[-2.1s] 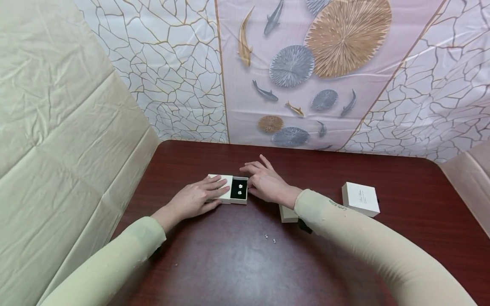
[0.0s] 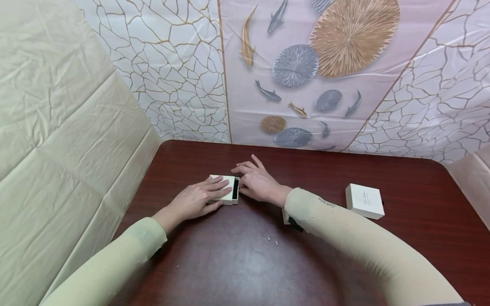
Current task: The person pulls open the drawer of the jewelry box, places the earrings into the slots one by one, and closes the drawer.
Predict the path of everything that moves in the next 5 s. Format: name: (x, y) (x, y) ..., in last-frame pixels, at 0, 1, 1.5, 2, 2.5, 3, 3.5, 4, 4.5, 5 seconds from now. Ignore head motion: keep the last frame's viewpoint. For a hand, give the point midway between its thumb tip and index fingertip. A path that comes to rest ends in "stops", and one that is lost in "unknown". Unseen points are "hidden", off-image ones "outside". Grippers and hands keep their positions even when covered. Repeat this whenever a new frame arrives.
cream jewelry box with sliding drawer: (286, 218) (286, 218) (286, 218) (286, 218) (286, 218) (286, 218) (286, 218) (286, 218) (286, 218) (306, 220)
left hand: (232, 195) (231, 195) (231, 195) (232, 195) (233, 194) (241, 195) (259, 199) (283, 206) (296, 212) (305, 218)
right hand: (246, 189) (242, 190) (242, 190) (245, 191) (259, 189) (278, 190) (298, 197) (315, 206) (320, 210) (324, 214)

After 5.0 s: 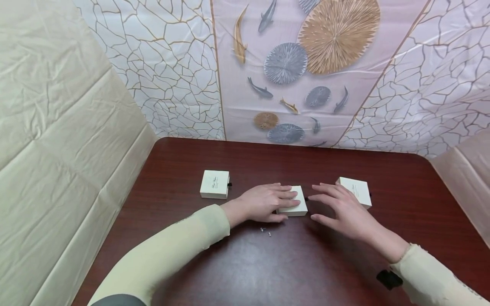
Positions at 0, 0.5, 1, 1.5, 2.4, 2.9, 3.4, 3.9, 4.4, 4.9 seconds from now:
cream jewelry box with sliding drawer: (292, 201) (293, 201) (286, 198) (274, 194) (271, 188) stops
left hand: (297, 210) (297, 212) (287, 209) (277, 203) (272, 196) unknown
right hand: (314, 206) (316, 208) (311, 206) (304, 207) (298, 199) (295, 191) (291, 187) stops

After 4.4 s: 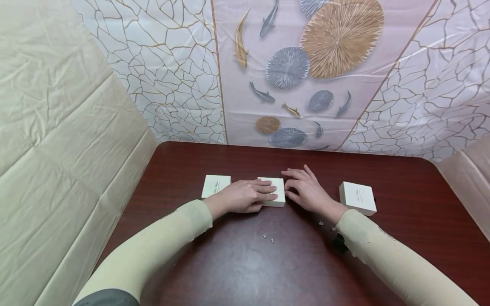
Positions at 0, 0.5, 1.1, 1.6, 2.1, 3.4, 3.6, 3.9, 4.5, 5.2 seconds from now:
right hand: (291, 193) (293, 193) (297, 192) (300, 193) (301, 192) (307, 193) (307, 193) (308, 193) (308, 191) (296, 208)

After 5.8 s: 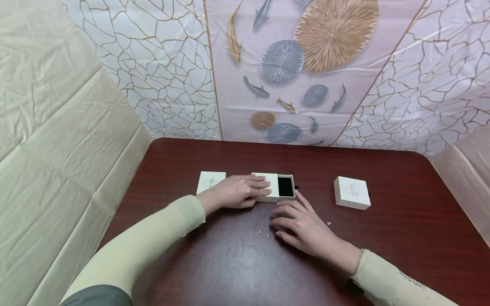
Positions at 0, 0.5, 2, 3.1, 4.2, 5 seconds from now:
small silver stud earring: (260, 232) (260, 232) hidden hidden hidden (284, 192)
right hand: (279, 227) (269, 231) (267, 232) (268, 229) (282, 212) (290, 193)

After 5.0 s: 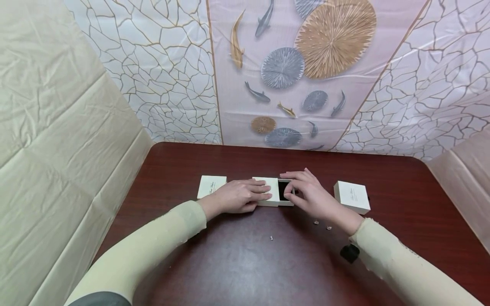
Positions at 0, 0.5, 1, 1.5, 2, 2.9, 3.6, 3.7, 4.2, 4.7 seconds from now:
small silver stud earring: (285, 196) (285, 188) stops
right hand: (290, 196) (290, 188) (289, 186) (289, 186) (289, 187) (290, 186) (288, 196) (287, 199) (283, 215) (277, 230)

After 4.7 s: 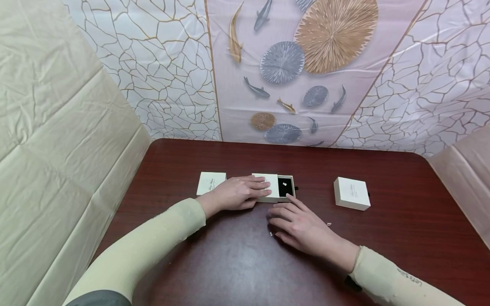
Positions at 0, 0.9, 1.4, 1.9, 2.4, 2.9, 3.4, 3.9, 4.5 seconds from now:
small silver stud earring: (271, 235) (268, 236) hidden hidden hidden (280, 198) (283, 188) (286, 185) (285, 189)
right hand: (277, 226) (273, 232) (274, 230) (276, 228) (282, 216) (286, 198) (288, 188) stops

